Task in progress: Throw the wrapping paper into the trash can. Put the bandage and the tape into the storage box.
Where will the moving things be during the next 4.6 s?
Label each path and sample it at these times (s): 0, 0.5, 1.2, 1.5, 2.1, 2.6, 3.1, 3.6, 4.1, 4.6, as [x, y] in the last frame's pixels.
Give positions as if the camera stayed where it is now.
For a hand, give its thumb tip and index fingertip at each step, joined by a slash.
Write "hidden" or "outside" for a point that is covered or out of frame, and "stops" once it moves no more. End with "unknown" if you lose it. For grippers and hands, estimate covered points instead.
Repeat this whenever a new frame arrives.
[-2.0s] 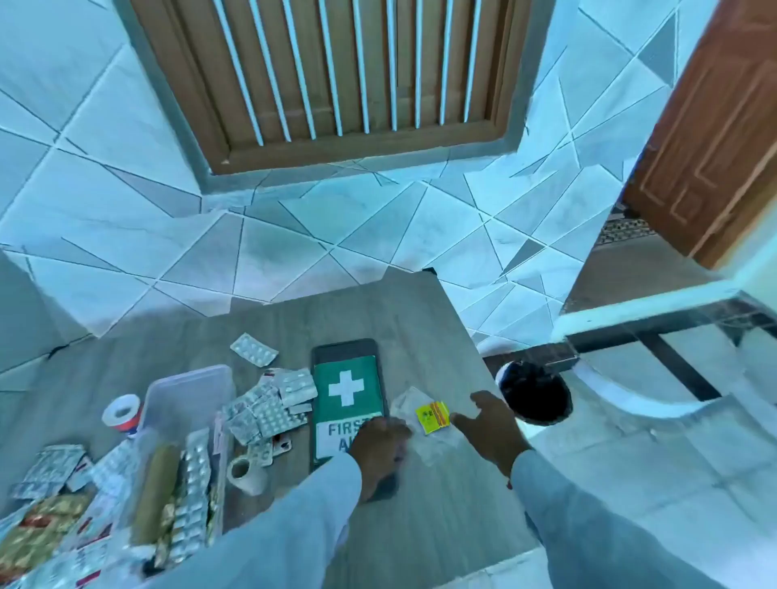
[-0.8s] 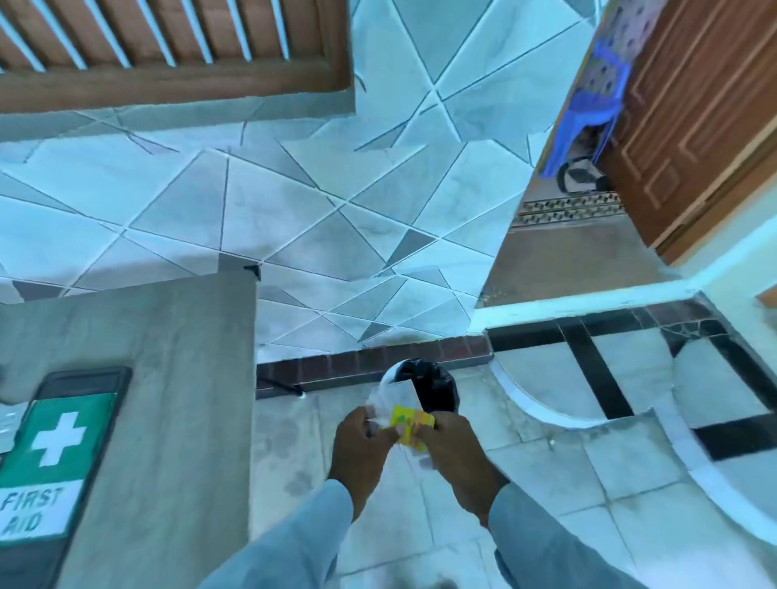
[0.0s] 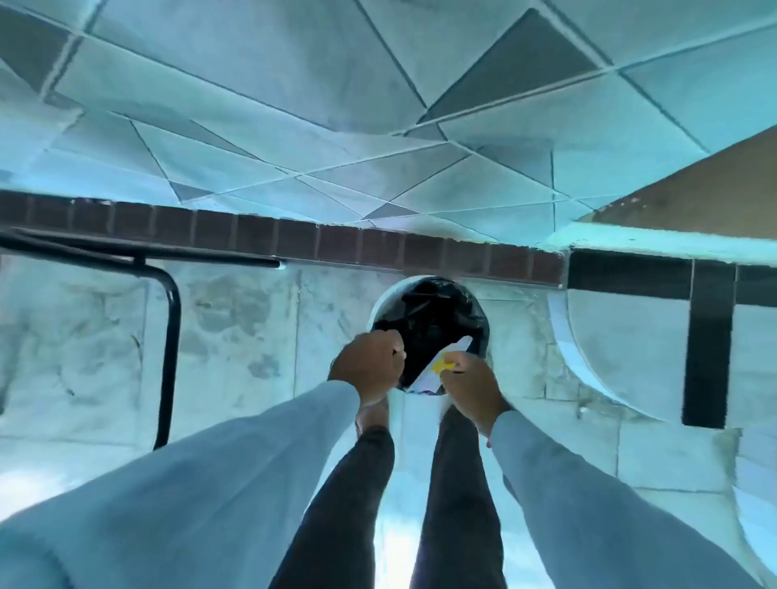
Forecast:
clear wrapper with yellow label: [439, 367] [421, 328] [421, 328] hidden hidden hidden hidden hidden hidden hidden
left hand: [396, 353]/[401, 357] [404, 337]/[406, 337] unknown
right hand: [445, 377]/[437, 361] [447, 351]/[448, 336] unknown

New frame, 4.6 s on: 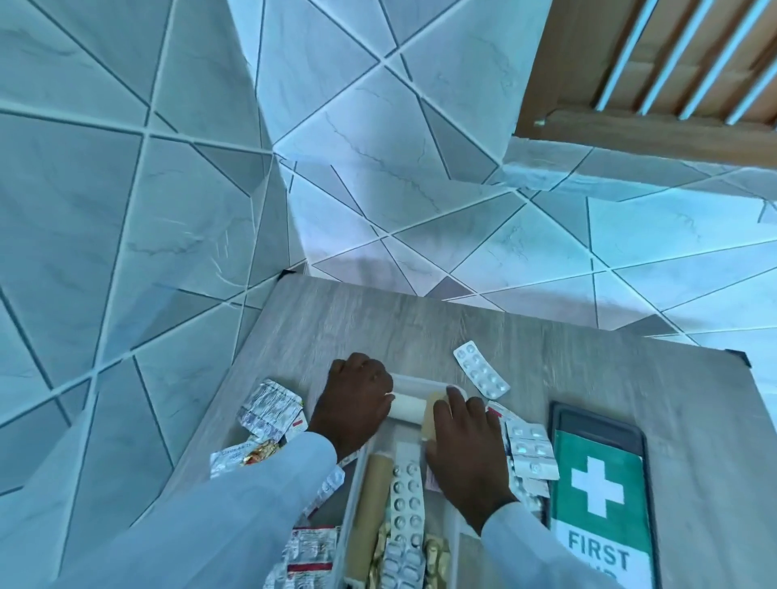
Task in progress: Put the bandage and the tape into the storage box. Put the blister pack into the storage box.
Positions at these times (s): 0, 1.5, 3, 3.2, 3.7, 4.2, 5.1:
bunch of silver blister packs: [527, 455] [527, 455] [527, 455] [527, 455] [532, 473] [528, 472] [531, 478]
left hand: [387, 401]/[382, 395] [308, 406]/[313, 389] [538, 533]/[515, 476] [538, 482]/[519, 436] [532, 458]/[506, 410] [509, 485]/[506, 442] [524, 508]/[483, 464]
right hand: [442, 456]/[447, 428] [397, 450]/[399, 428] outside outside/[528, 556] [580, 523]/[577, 502] [537, 507]/[539, 459] [540, 495]/[551, 481]

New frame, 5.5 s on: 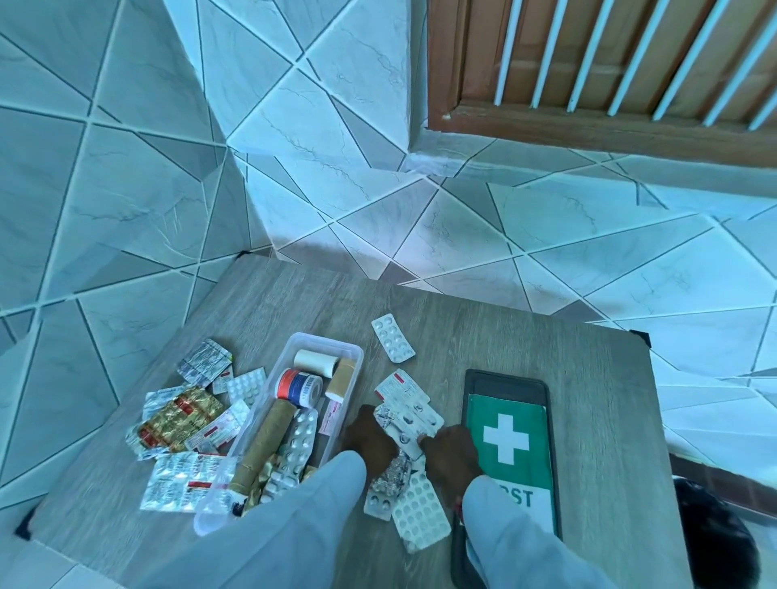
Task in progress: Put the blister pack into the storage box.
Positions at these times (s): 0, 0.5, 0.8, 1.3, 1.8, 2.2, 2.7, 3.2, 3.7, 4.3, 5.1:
bunch of silver blister packs: [403, 434] [400, 433] [399, 423] [405, 415] [401, 428] [403, 429] [314, 401] [251, 483] [254, 496] stops
large white blister pack: [420, 511] [420, 511] [415, 513] [435, 481] [428, 423] [426, 415] [346, 387] [276, 464] [278, 472] stops
small blister pack with red mark: hidden [377, 477] [377, 477] [377, 477] [377, 477] [377, 477] [377, 477] [377, 477] [377, 477] [389, 435] [294, 416]
left hand: [392, 438]/[386, 425] [407, 417]/[390, 405] [400, 401]/[392, 390] [401, 394]/[385, 370] [409, 408]/[391, 381] [408, 413]/[409, 404] [323, 381]/[328, 368] [244, 446]/[254, 430] [283, 424]/[296, 409] [402, 363]/[416, 336] [251, 441]/[285, 404]
right hand: [420, 439]/[427, 445] [420, 442]/[415, 433] [403, 497]/[427, 469] [428, 470]/[440, 456] [425, 418]/[428, 410] [424, 425]/[422, 416] [340, 396]/[340, 388] [281, 466]/[297, 451] [347, 447]/[338, 437] [367, 450]/[405, 409] [284, 453]/[305, 412]

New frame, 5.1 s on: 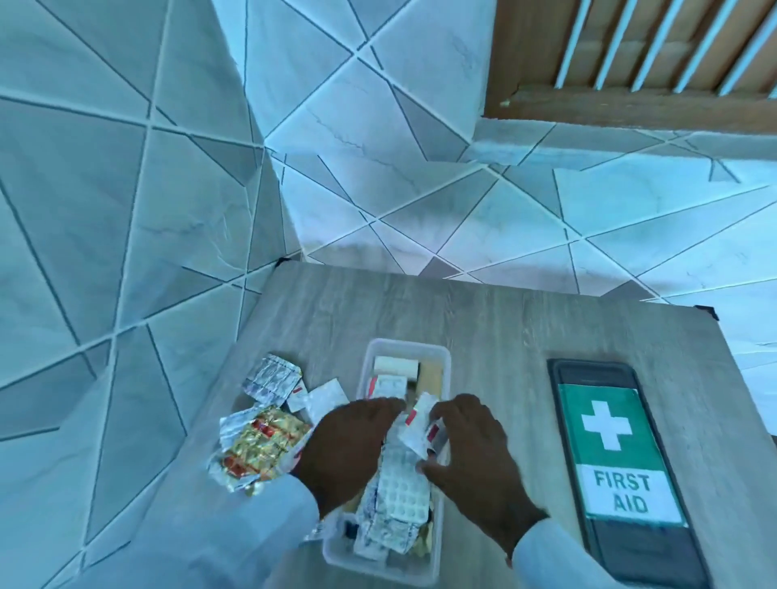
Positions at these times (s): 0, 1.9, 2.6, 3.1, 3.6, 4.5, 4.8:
small blister pack with red mark: [421, 426] [383, 463] hidden hidden hidden hidden hidden
silver blister pack with red stripe: hidden [288, 460] [406, 444] [407, 449] [407, 449] hidden hidden
bunch of gold and white blister packs: [262, 444] [262, 444] [262, 444] [275, 444] [262, 445] [385, 453] [383, 456]
left hand: [369, 458]/[400, 414] [269, 474]/[271, 436] [344, 412]/[338, 414] [263, 452]/[225, 411] [254, 461]/[260, 433] [368, 448]/[385, 412] [365, 446]/[385, 401]
right hand: [415, 467]/[428, 421] [312, 471]/[326, 447] [418, 435]/[424, 436] unknown

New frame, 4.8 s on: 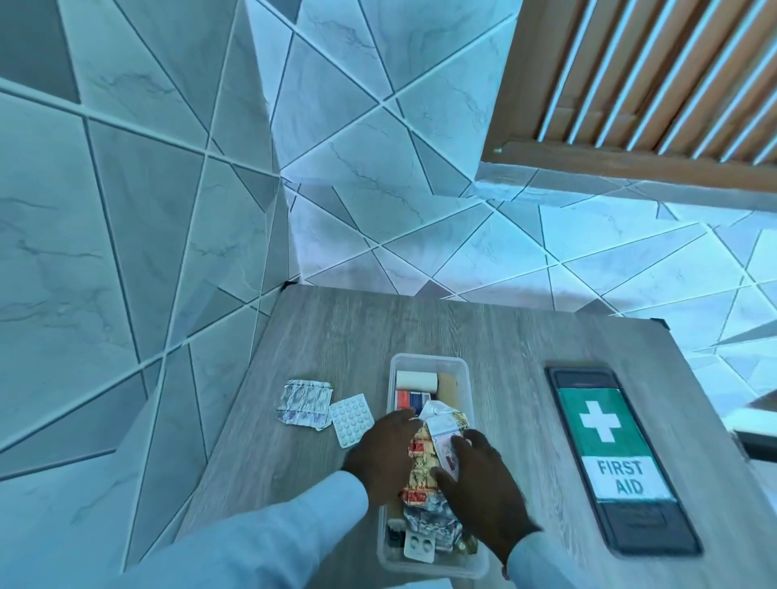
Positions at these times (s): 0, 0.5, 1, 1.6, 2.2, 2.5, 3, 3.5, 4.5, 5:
bunch of gold and white blister packs: [426, 459] [426, 454] [430, 439] stops
silver and yellow blister pack: [305, 403] [305, 403] [305, 403] [313, 405] [282, 400] [264, 397] [265, 418] [410, 462] [406, 519] [408, 516]
square white blister pack: [351, 420] [351, 420] [349, 417] [346, 414] [343, 427] [336, 441] [321, 441] [477, 458] [444, 505] [439, 528]
gold blister strip: hidden hidden hidden hidden hidden [275, 391] [275, 400] [451, 467] [554, 513] [554, 513]
left hand: [408, 451]/[419, 409] [410, 479]/[420, 423] [394, 449]/[394, 413] [321, 430]/[321, 386] [291, 399]/[297, 385] [257, 384]/[260, 380] [247, 397]/[252, 380] [391, 419]/[408, 413] [402, 464]/[404, 459] [401, 548]/[415, 471]
right hand: [431, 466]/[446, 440] [424, 501]/[444, 449] [410, 442]/[436, 435] [348, 439]/[346, 420] [345, 441]/[342, 418] [341, 456]/[336, 402] [322, 439]/[325, 433] [490, 447]/[509, 452] [474, 498]/[472, 502] [444, 555]/[455, 533]

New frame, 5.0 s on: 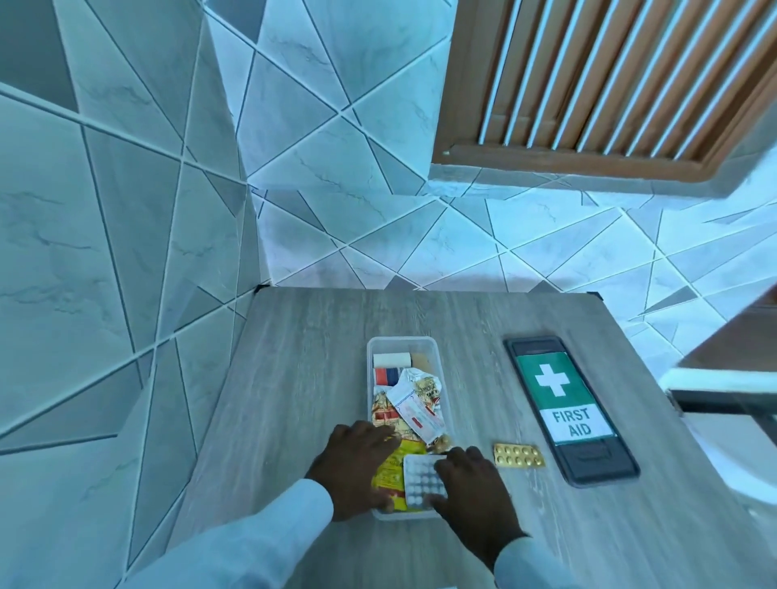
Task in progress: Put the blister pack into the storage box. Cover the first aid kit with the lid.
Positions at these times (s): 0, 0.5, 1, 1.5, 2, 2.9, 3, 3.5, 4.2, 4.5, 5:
gold blister strip: [518, 455] [503, 452] [505, 456] [426, 404] [423, 399] [408, 408] [408, 408] [408, 408] hidden hidden hidden
green first aid lid: [565, 404] [565, 404] [565, 404] [565, 404] [565, 404] [552, 408] [552, 408] [512, 377] [412, 417] stops
left hand: [392, 499]/[398, 434] [409, 492]/[400, 426] [399, 451]/[389, 452] [396, 408]/[392, 417] [421, 424]/[424, 393] unknown
right hand: [429, 499]/[437, 481] [515, 457]/[503, 423] [498, 458]/[502, 443] [430, 389]/[442, 390] [463, 409]/[462, 404] [603, 428]/[615, 420] [599, 427]/[610, 424] [573, 397]/[592, 408] [463, 459]/[456, 451] [458, 454]/[457, 439] [453, 455]/[454, 434]

